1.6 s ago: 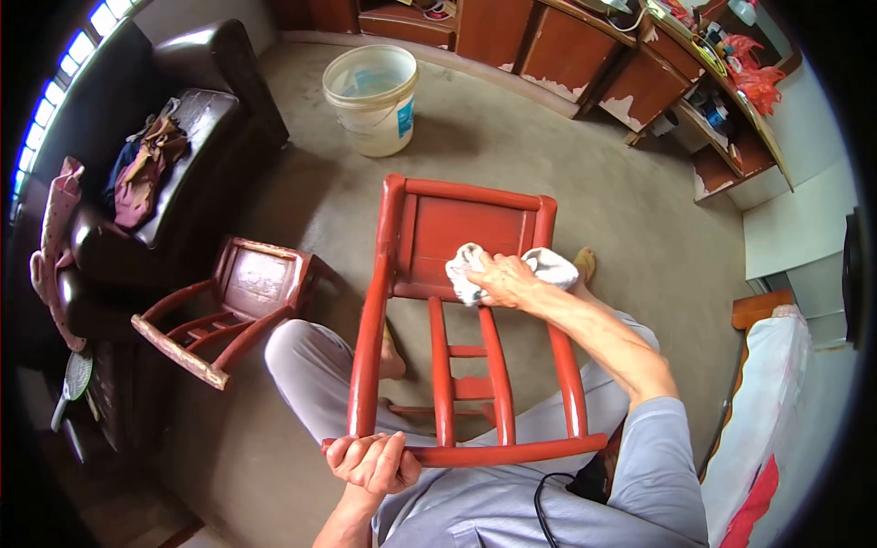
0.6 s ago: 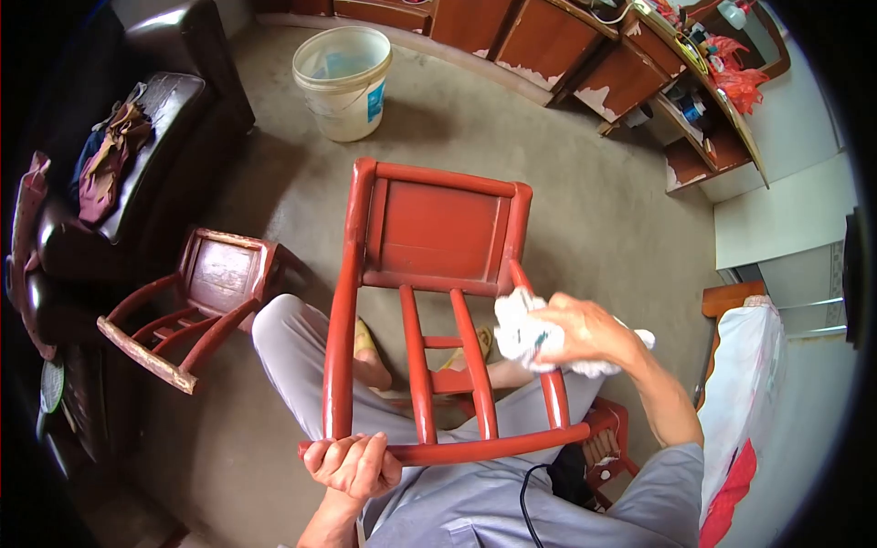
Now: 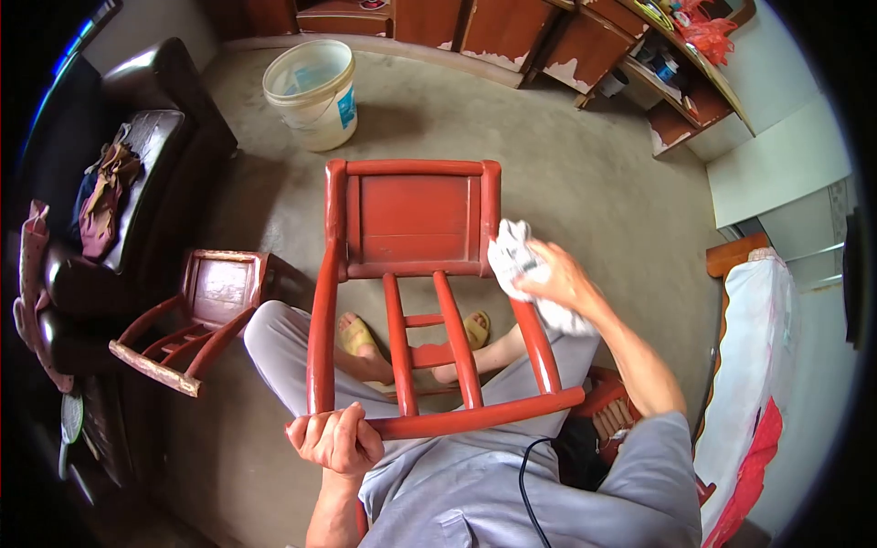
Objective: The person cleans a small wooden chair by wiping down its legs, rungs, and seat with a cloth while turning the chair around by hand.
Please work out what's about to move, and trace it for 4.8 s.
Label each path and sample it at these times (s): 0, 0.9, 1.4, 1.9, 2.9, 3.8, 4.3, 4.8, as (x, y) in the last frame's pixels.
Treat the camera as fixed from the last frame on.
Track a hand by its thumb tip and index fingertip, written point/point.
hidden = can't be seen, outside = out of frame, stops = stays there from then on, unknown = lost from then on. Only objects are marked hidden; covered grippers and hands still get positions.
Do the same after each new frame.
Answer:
glossy red wooden chair: (414, 270) (392, 266) (373, 268) (381, 263) (381, 245) (395, 202) (408, 201) (405, 202)
white cloth: (523, 270) (484, 244) (395, 349) (400, 279) (395, 186) (436, 210) (491, 202) (495, 205)
left hand: (347, 417)/(357, 409) (355, 420)/(357, 406) (356, 427)/(358, 412) (356, 426)/(358, 412) (353, 398)/(354, 391) (397, 280)/(381, 285) (408, 292)/(371, 272) (390, 246)/(372, 271)
right hand: (517, 286)/(530, 243) (490, 266)/(476, 234) (424, 377)/(388, 342) (409, 305)/(393, 269) (403, 213)/(383, 180) (452, 232)/(428, 214) (499, 224)/(495, 185) (500, 225)/(500, 186)

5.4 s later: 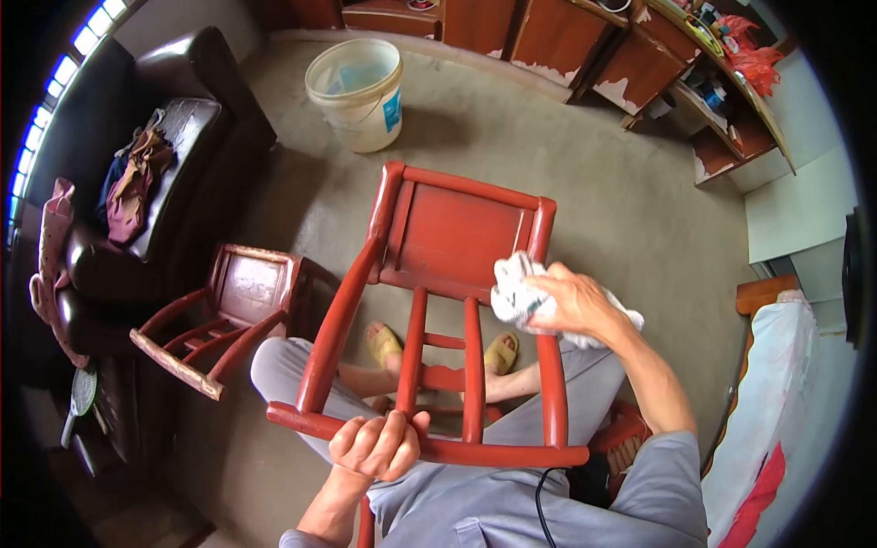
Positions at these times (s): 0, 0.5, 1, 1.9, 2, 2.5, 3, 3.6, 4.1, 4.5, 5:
glossy red wooden chair: (447, 286) (438, 299) (436, 310) (427, 313) (422, 317) (441, 307) (441, 294) (453, 298) (454, 303) (472, 298) (444, 305)
white cloth: (526, 293) (454, 381) (452, 283) (413, 279) (389, 285) (306, 337) (416, 183) (532, 267) (538, 264) (582, 338) (545, 288)
left hand: (418, 412)/(405, 427) (416, 412)/(406, 428) (416, 422)/(404, 438) (414, 429)/(404, 444) (415, 426)/(404, 441) (414, 439)/(406, 454) (412, 439)/(406, 450) (412, 433)/(404, 445) (410, 438)/(404, 450) (417, 396)/(409, 399) (412, 416)/(407, 426)
right hand: (536, 325)/(529, 282) (494, 413)/(453, 372) (451, 308)/(445, 272) (408, 302)/(408, 264) (387, 311)/(387, 268) (325, 363)/(298, 322) (424, 193)/(405, 176) (528, 294)/(537, 255) (528, 284)/(547, 250) (577, 352)/(584, 314) (537, 309)/(549, 268)

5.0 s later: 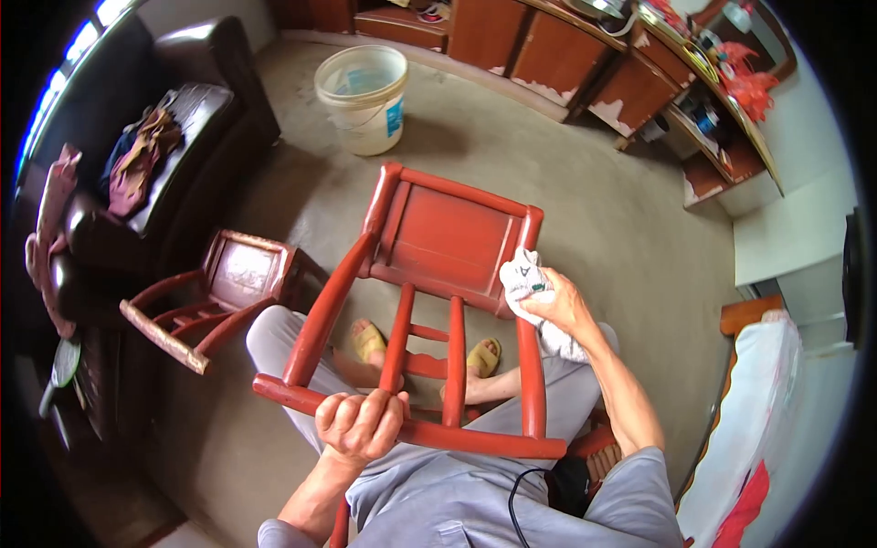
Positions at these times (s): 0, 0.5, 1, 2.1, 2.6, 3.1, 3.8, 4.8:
glossy red wooden chair: (433, 286) (406, 293) (400, 283) (397, 297) (400, 294) (407, 297) (384, 304) (410, 303)
white cloth: (529, 288) (453, 277) (292, 299) (418, 320) (427, 285) (432, 377) (439, 312) (422, 394)
left hand: (396, 392)/(390, 402) (396, 400)/(390, 411) (396, 405)/(391, 416) (396, 399)/(393, 410) (395, 405)/(391, 413) (393, 408)/(391, 418) (395, 408)/(389, 420) (409, 419)/(402, 408)
right hand: (520, 307)/(534, 270) (457, 312)/(458, 263) (303, 325)/(294, 283) (431, 342)/(419, 306) (431, 308)/(426, 275) (455, 405)/(434, 366) (447, 332)/(445, 294) (469, 426)/(428, 381)

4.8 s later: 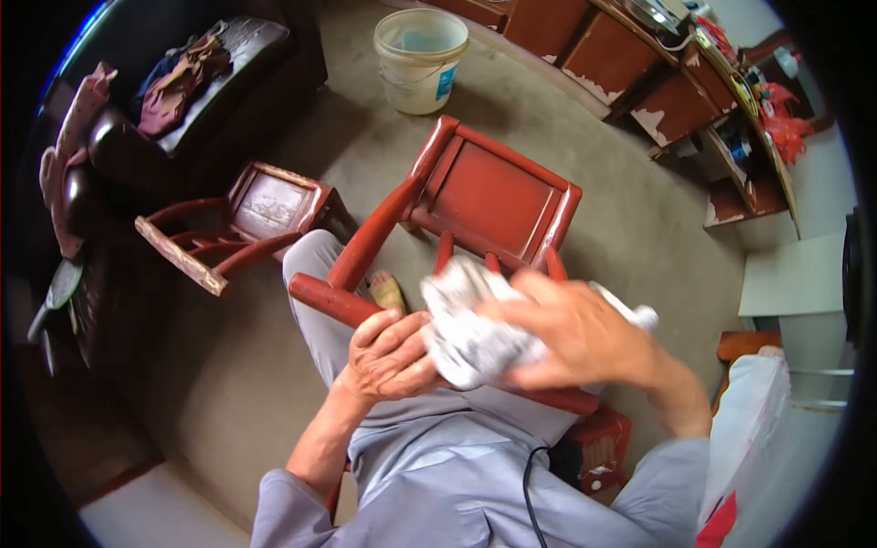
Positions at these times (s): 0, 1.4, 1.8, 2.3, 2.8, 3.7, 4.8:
white cloth: (477, 329) (552, 385) (384, 310) (473, 254) (480, 294) (452, 370) (368, 200)
left hand: (447, 362)/(444, 346) (312, 285)/(319, 276) (306, 319)/(312, 311) (305, 330)/(312, 321) (302, 336)/(309, 323) (302, 337)/(312, 325) (302, 358)/(310, 346)
right hand: (517, 369)/(487, 315) (568, 416)/(556, 380) (421, 357)/(396, 299) (474, 273)/(468, 241) (491, 320)/(480, 279) (479, 411)/(453, 360) (367, 235)/(367, 191)

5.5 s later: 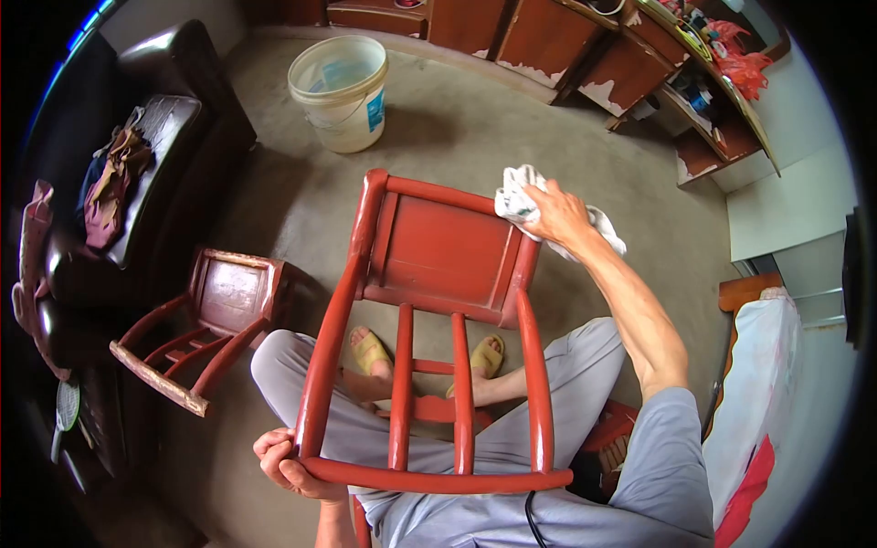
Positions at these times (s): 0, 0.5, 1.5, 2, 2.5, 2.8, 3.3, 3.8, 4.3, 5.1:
glossy red wooden chair: (433, 304) (443, 311) (414, 320) (432, 315) (428, 310) (434, 313) (422, 315) (411, 320) (414, 327) (420, 330)
white cloth: (528, 203) (502, 282) (394, 273) (527, 243) (414, 221) (461, 228) (479, 281) (419, 208) (525, 232) (449, 278)
right hand: (528, 223)/(525, 190) (507, 298)/(494, 283) (401, 293)/(388, 267) (535, 265)/(526, 236) (414, 246)/(411, 214) (467, 250)/(459, 218) (488, 306)/(474, 273) (432, 232)/(413, 203) (522, 256)/(528, 218) (464, 293)/(447, 279)

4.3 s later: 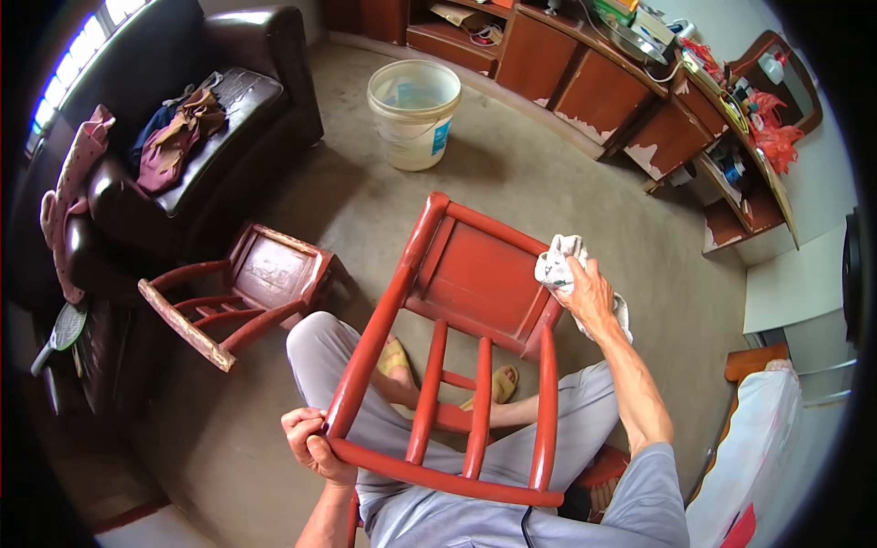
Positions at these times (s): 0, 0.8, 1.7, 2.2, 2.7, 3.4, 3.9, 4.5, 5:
glossy red wooden chair: (465, 325) (469, 329) (476, 334) (485, 329) (502, 295) (424, 275) (428, 282) (416, 282) (410, 282)
white cloth: (563, 269) (488, 299) (544, 297) (571, 317) (556, 325) (540, 230) (521, 279) (562, 292) (551, 245)
left hand: (314, 441)/(320, 426) (315, 442)/(320, 428) (411, 467)/(376, 435) (483, 471)/(486, 468) (449, 369)/(449, 362) (274, 309)/(266, 307) (260, 312)/(246, 308) (248, 322)/(236, 314) (243, 329)/(230, 322)
right hand: (557, 289)/(568, 256) (500, 315)/(487, 299) (543, 323)/(542, 290) (564, 311)/(579, 299) (555, 315)/(565, 303) (526, 245)/(556, 215) (506, 305)/(536, 268) (555, 270)/(572, 263) (542, 240)/(557, 219)

